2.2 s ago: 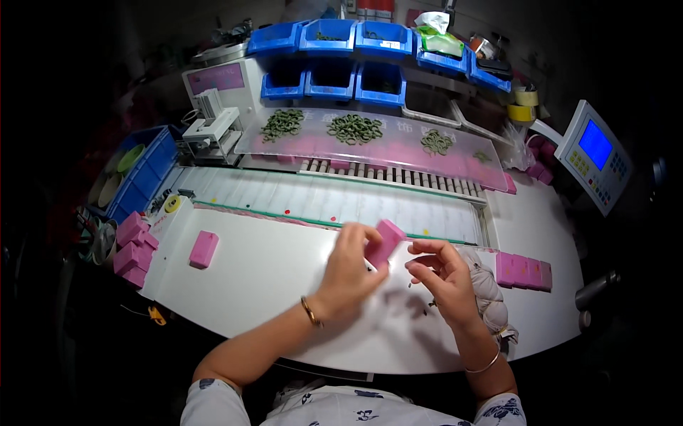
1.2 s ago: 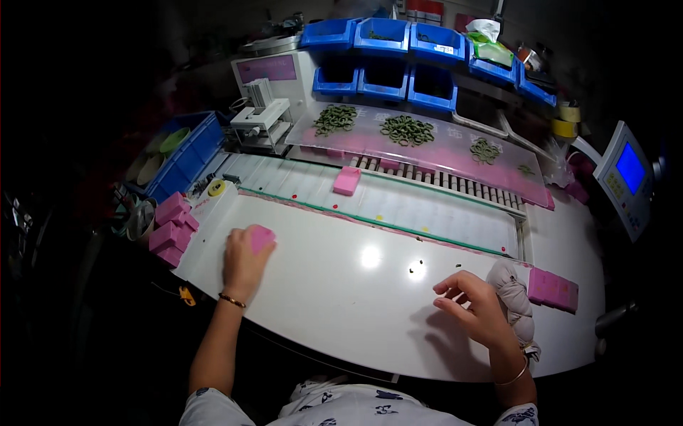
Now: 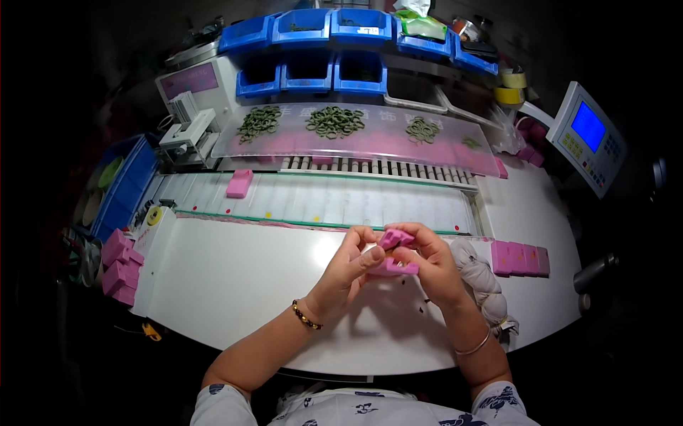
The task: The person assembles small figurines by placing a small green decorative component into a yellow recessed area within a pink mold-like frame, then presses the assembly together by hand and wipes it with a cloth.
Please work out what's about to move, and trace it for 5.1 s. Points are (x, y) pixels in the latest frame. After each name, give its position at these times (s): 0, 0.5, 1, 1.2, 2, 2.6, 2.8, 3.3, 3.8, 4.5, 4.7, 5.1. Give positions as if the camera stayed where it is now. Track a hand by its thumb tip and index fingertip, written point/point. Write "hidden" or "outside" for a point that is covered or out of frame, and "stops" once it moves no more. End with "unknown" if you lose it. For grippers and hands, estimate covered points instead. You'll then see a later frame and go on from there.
pink rubber mold: (393, 252) (356, 279) (355, 275) (353, 266) (361, 290) (366, 294) (364, 293) (370, 286) (371, 277) (357, 292) (362, 187) (408, 233)
green wax ring: hidden (353, 269) (353, 281) (381, 255) (379, 240) (385, 242) (384, 242) (382, 243) (387, 255) (385, 259) hidden hidden
left hand: (381, 253)/(380, 237) (352, 234)/(358, 246) (344, 230)/(349, 242) (341, 218)/(348, 238) (373, 246)/(377, 254) (377, 250)/(381, 256) (377, 250)/(381, 256) (378, 254)/(381, 246) (373, 258)/(382, 249) (377, 260)/(376, 260) (385, 159)/(381, 171) (410, 194)/(415, 208)
right hand: (395, 253)/(388, 230) (367, 277)/(374, 245) (366, 281)/(370, 273) (396, 250)/(398, 245) (390, 266)/(393, 263) (390, 267)/(394, 263) (391, 268)/(392, 262) (393, 261)/(391, 260) (396, 259)/(404, 247) (420, 236)/(426, 224) (433, 227)/(438, 217) (409, 247)/(427, 228)

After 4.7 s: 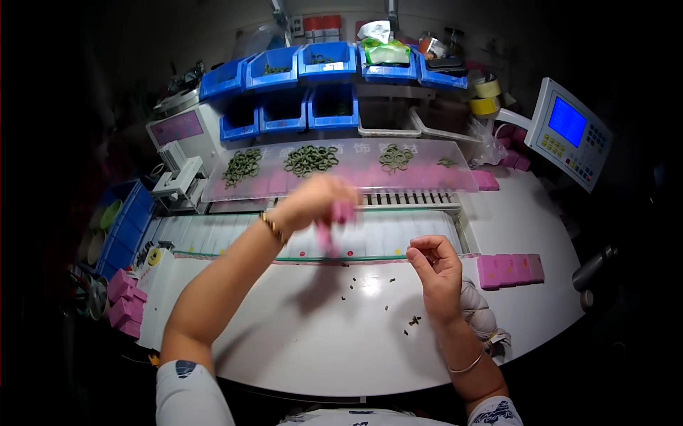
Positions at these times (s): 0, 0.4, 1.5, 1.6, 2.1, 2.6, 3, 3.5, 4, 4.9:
pink rubber mold: (334, 224) (377, 262) (342, 310) (343, 311) (362, 323) (348, 318) (345, 325) (343, 332) (362, 352) (381, 352)
twisted grey cloth bundle: (480, 317) (480, 317) (480, 317) (462, 303) (413, 323) (377, 356) (390, 355) (470, 310) (480, 310) (480, 310)
left hand: (357, 193)/(356, 205) (386, 224)/(393, 236) (328, 257)/(352, 284) (322, 257)/(350, 283) (339, 271)/(369, 286) (326, 283)/(349, 278) (322, 292)/(342, 281) (311, 293)/(330, 290) (333, 315)/(354, 320) (368, 347)/(370, 329)
right hand: (408, 253)/(413, 243) (383, 275)/(398, 256) (400, 332)/(393, 310) (444, 298)/(447, 265) (413, 328)/(379, 312) (382, 363)/(349, 349) (390, 370)/(359, 353) (461, 306)/(446, 287) (356, 359)/(363, 332) (373, 352)/(377, 333)

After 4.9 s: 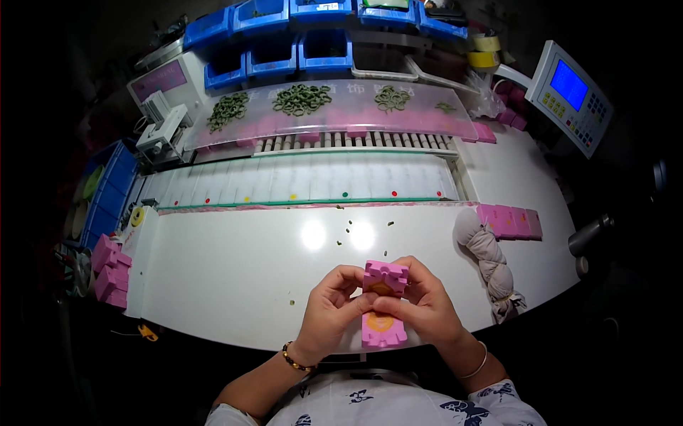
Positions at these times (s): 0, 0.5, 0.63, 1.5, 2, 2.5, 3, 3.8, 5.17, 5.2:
pink rubber mold: (384, 302) (380, 298) (373, 298) (372, 297) (375, 292) (373, 280) (369, 266) (252, 167) (162, 173) (162, 173)
left hand: (369, 297)/(370, 277) (374, 303)/(370, 270) (370, 300)/(365, 268) (365, 299)/(367, 266) (361, 298)/(368, 271) (360, 283)/(365, 260) (362, 274)/(343, 251) (270, 181)/(257, 170) (266, 368)/(266, 360) (265, 367)/(265, 358)
right hand: (375, 303)/(379, 281) (389, 283)/(386, 272) (390, 283)/(382, 272) (383, 298)/(382, 280) (386, 298)/(386, 281) (385, 285)/(384, 273) (391, 268)/(395, 257) (374, 275)/(384, 216) (248, 398)/(215, 363) (244, 402)/(212, 369)

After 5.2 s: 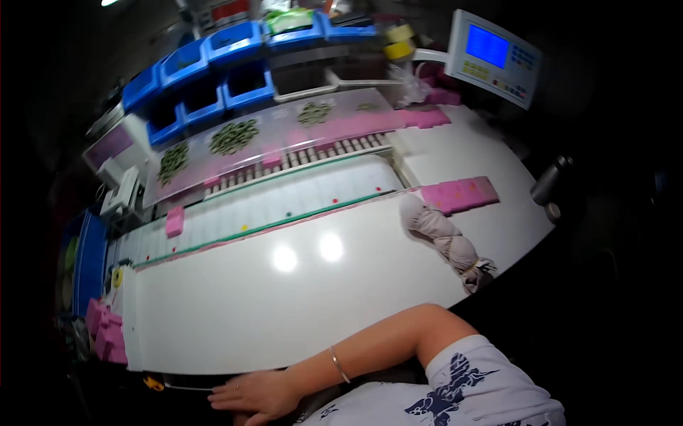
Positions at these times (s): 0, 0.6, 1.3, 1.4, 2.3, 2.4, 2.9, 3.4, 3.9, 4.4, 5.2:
twisted grey cloth bundle: (445, 239) (442, 233) hidden hidden (294, 289) (292, 286) (357, 294) stops
short row of pink molds: (460, 195) (460, 195) (468, 198) (459, 192) (226, 292) (217, 294) (201, 296) stops
pale pink rubber mold: (486, 190) (486, 190) hidden hidden hidden (251, 301) (250, 293) stops
long row of pink molds: (410, 119) (410, 119) (410, 119) (410, 119) (410, 119) (410, 119) (410, 119) (410, 119) (401, 119) (432, 157) (426, 209)
left hand: (266, 391)/(264, 382) (275, 371)/(273, 362) (454, 211)/(446, 184) (453, 218)/(445, 191) (209, 302)/(204, 286) (194, 294)/(190, 280) (331, 201)/(330, 178) (381, 138)/(372, 121) (388, 136)/(375, 119) (433, 184)/(414, 164) (329, 221)/(317, 185)
right hand: outside/(218, 403) (426, 249)/(439, 207) (484, 195)/(484, 184) (480, 196)/(480, 183) (279, 301)/(282, 282) (281, 302)/(286, 279) (426, 186)/(432, 171) (420, 143)/(421, 134) (423, 117)/(428, 114) (453, 140)/(458, 140) (470, 182)/(474, 174)

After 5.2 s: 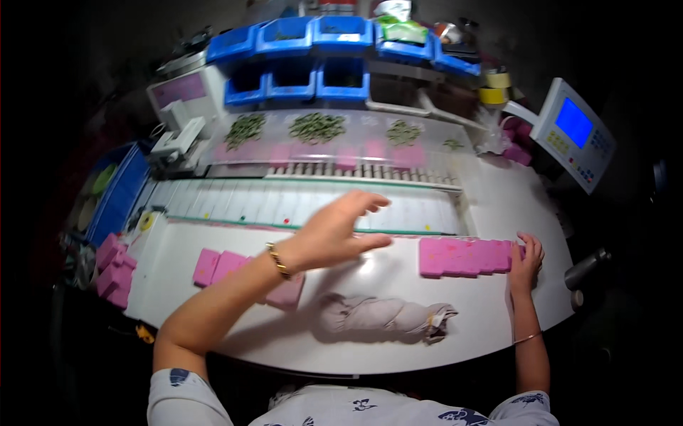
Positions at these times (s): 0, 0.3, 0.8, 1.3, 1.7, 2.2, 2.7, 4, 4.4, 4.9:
twisted grey cloth bundle: (386, 317) (386, 317) (442, 275) (452, 269) stops
pale pink rubber mold: (286, 290) (286, 288) (338, 274) (382, 270) (369, 262) (370, 247) (355, 286) (351, 275) (350, 273) (354, 290)
small green wax piece: hidden hidden hidden hidden hidden (382, 239) (362, 275) (349, 280) (389, 256) (389, 245)
left hand: (388, 244)/(386, 205) (283, 308)/(299, 262) (346, 295)/(345, 234) (381, 284)/(394, 238) (376, 290)/(371, 219) (376, 272)/(358, 238) (363, 251)/(373, 260) (333, 232)/(336, 244) (336, 230)/(339, 246) (350, 238)/(366, 262)
right hand: (516, 244)/(522, 237) (416, 275)/(413, 253) (436, 281)/(434, 242) (387, 269)/(381, 242) (366, 288)/(370, 240) (395, 248)/(389, 224) (358, 294)/(360, 241) (365, 281)/(366, 276) (396, 249)/(395, 242) (398, 248)/(398, 240)

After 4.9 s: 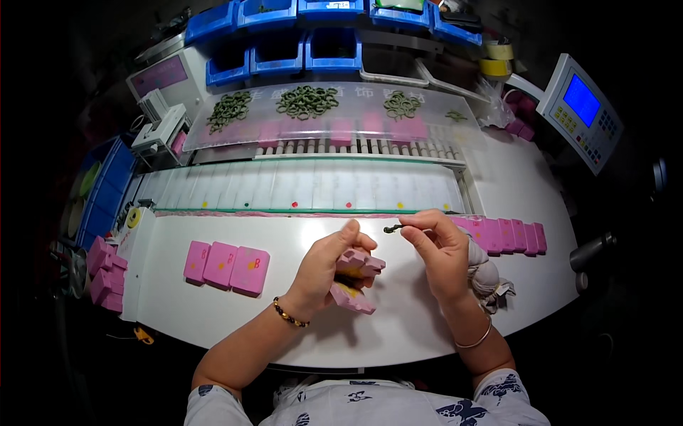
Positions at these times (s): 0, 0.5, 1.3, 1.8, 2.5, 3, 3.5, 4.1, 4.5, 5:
pale pink rubber mold: (355, 280) (354, 290) (355, 295) (363, 289) (353, 289) (344, 255) (387, 284) (364, 312) (371, 322) (373, 329)
small green wax piece: (393, 228) (375, 245) (372, 246) (379, 247) hidden hidden hidden hidden hidden hidden
left hand: (349, 222)/(368, 247) (365, 244)/(374, 254) (372, 258)/(372, 261) (374, 260)/(375, 260) (367, 253)/(371, 246) (334, 218)/(349, 228) (365, 254)/(406, 267) (343, 262)/(388, 280) (351, 274)/(391, 293) (358, 283)/(389, 298)
right hand: (402, 231)/(402, 223) (380, 266)/(383, 261) (383, 272)/(380, 269) (383, 253)/(383, 238) (454, 107)/(455, 110) (387, 289)/(385, 259) (403, 300)/(399, 280) (396, 318)/(398, 305) (387, 321)/(390, 311) (389, 325)/(391, 317)

